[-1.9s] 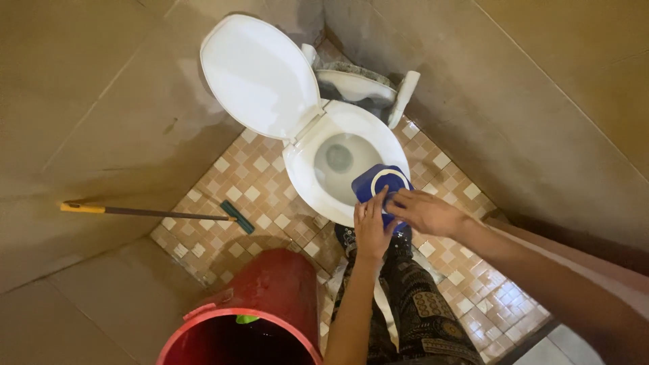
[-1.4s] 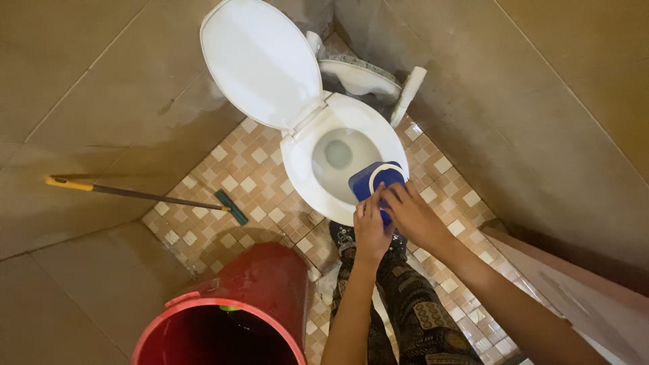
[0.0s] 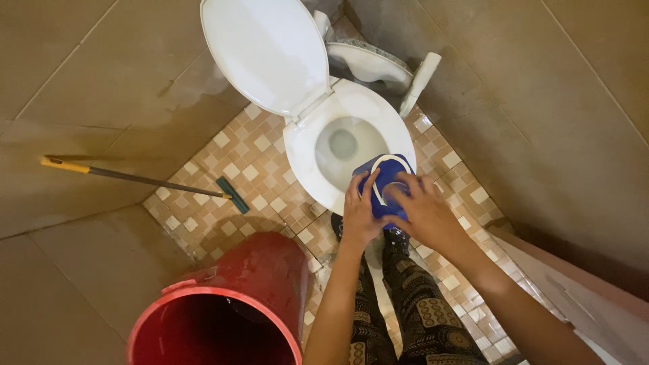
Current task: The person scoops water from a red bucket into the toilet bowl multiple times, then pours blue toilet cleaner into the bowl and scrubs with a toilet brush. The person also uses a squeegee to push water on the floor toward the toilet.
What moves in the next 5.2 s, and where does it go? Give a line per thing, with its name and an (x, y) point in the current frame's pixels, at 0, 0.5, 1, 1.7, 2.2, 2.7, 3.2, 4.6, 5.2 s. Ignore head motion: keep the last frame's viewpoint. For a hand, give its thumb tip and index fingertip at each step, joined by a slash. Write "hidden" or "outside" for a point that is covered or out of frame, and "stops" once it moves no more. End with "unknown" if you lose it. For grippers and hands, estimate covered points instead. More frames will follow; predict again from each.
blue toilet cleaner jug: (384, 186) (383, 185) (386, 187) (385, 186) (387, 205) (394, 252) (401, 232) (405, 219) (420, 244)
blue jug cap: (396, 196) (394, 195) (432, 186) hidden hidden hidden hidden hidden (484, 287)
left hand: (396, 222)/(375, 170) (398, 222)/(374, 171) (397, 223)/(371, 170) (397, 221)/(373, 170) (387, 254)/(347, 195) (383, 288)/(338, 217) (365, 250)/(375, 245) (341, 217)/(357, 232) (358, 215)/(367, 223)
right hand: (389, 220)/(388, 191) (394, 214)/(396, 189) (439, 197)/(435, 179) (391, 216)/(392, 179) (396, 233)/(399, 197) (411, 275)/(399, 234) (423, 275)/(398, 247) (434, 225)/(421, 236) (465, 257)/(456, 248)

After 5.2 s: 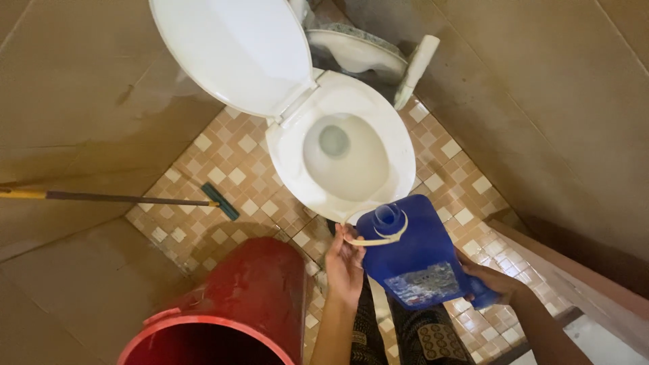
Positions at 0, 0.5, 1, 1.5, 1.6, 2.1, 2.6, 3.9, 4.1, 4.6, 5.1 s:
blue toilet cleaner jug: (410, 252) (419, 244) (420, 231) (410, 207) (409, 201) (386, 181) (369, 193) (448, 229) (449, 213) (402, 170) (363, 167)
blue jug cap: (482, 294) (481, 296) (477, 285) (468, 260) (466, 255) (449, 225) (441, 218) (535, 263) (529, 258) (475, 210) (438, 189)
left hand: (337, 227)/(348, 237) (354, 195)/(363, 202) (357, 178)/(367, 182) (350, 153)/(357, 153) (349, 148)/(356, 147) (321, 136)/(329, 136) (294, 168)/(301, 165) (372, 199)/(378, 198) (375, 174)/(386, 174) (335, 135)/(343, 133) (289, 151)/(295, 146)
right hand: (460, 263)/(451, 250) (467, 261)/(452, 260) (467, 252)/(454, 265) (460, 225)/(447, 245) (459, 219)/(445, 240) (437, 190)/(425, 215) (418, 186)/(411, 210) (507, 228)/(504, 251) (509, 222)/(501, 242) (458, 175)/(455, 204) (413, 157)/(414, 186)

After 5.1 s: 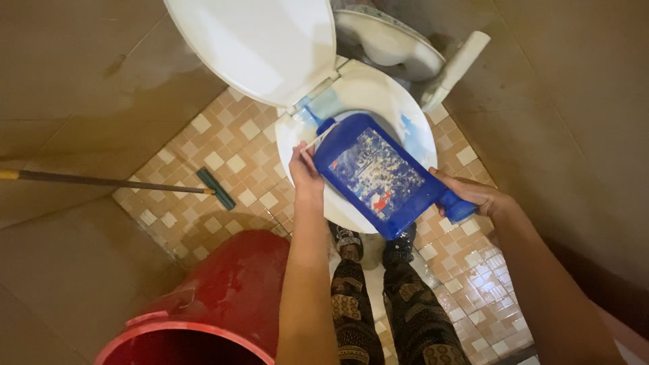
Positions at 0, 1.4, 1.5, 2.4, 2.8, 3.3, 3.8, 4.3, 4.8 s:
blue toilet cleaner jug: (375, 173) (485, 225) (486, 224) (445, 251) (420, 230) (422, 221) (416, 228) stops
blue jug cap: (457, 207) (581, 271) (579, 270) (495, 241) (487, 250) (443, 264) (430, 259) (424, 253) (427, 259)
left hand: (294, 147)/(300, 142) (397, 191)/(403, 189) (397, 189)/(404, 186) (398, 266)/(415, 279) (375, 253)/(392, 257) (384, 245)/(399, 249) (379, 242)/(393, 249) (372, 244)/(386, 250) (375, 245)/(388, 251)
right hand: (433, 170)/(430, 199) (555, 232)/(549, 261) (555, 230)/(548, 259) (493, 211)/(477, 209) (493, 264)/(498, 232) (441, 281)/(436, 255) (455, 278)/(432, 248) (418, 257)/(449, 253) (427, 275)/(438, 254)

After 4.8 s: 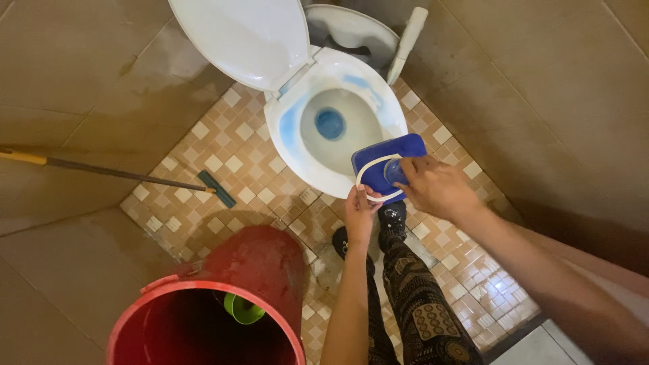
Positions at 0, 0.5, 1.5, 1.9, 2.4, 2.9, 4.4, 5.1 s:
blue toilet cleaner jug: (388, 168) (391, 170) (529, 168) (516, 180) (498, 151) (471, 146) hidden hidden
blue jug cap: (396, 172) (402, 171) (547, 178) (530, 188) (513, 162) hidden hidden hidden
cream toilet brush: hidden hidden hidden hidden hidden hidden (285, 58) (325, 63)
left hand: (359, 186)/(372, 193) (358, 187)/(370, 195) (545, 207)/(533, 204) (501, 186)/(498, 184) (456, 182)/(457, 182) (414, 195)/(414, 190) (271, 160)/(274, 157) (273, 165)/(274, 161)
right hand: (398, 185)/(404, 168) (388, 177)/(416, 166) (531, 199)/(526, 203) (526, 194)/(526, 199) (516, 172)/(522, 173) (482, 135)/(488, 130) (276, 107)/(278, 93) (301, 93)/(307, 83)

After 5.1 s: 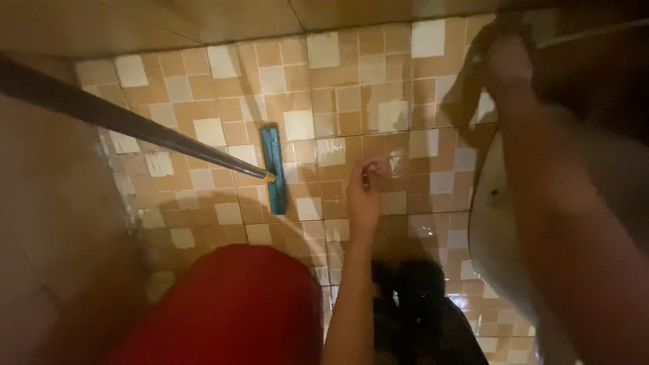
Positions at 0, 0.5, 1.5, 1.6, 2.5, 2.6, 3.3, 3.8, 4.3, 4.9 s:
cream toilet brush: (578, 36) (469, 104) outside outside outside outside outside outside outside outside
left hand: (374, 171)/(377, 162) (373, 197)/(388, 188) outside outside (531, 353)/(508, 327) (530, 345)/(509, 319) (564, 354)/(536, 315) (541, 364)/(540, 323) (538, 358)/(541, 323) (540, 349)/(540, 316)
right hand: (477, 50)/(496, 37) (418, 135)/(406, 102) outside outside (633, 296)/(630, 292) outside/(647, 313) outside outside outside outside

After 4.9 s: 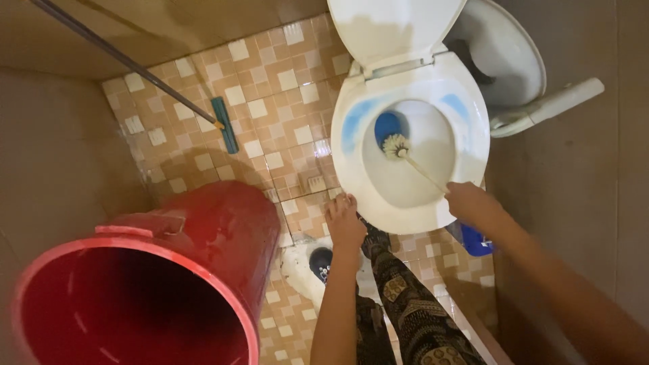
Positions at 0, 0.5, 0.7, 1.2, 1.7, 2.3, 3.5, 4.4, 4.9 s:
cream toilet brush: (422, 171) (412, 173) (405, 166) (404, 173) (421, 153) (426, 160) (409, 169) (411, 155) (418, 146)
right hand: (447, 195)/(450, 192) (427, 201)/(434, 200) (417, 185)/(427, 190) (416, 193)/(423, 196) (442, 164)/(423, 163) (453, 171)/(441, 163) (425, 191)/(427, 190) (433, 173)/(435, 173) (447, 159)/(450, 160)

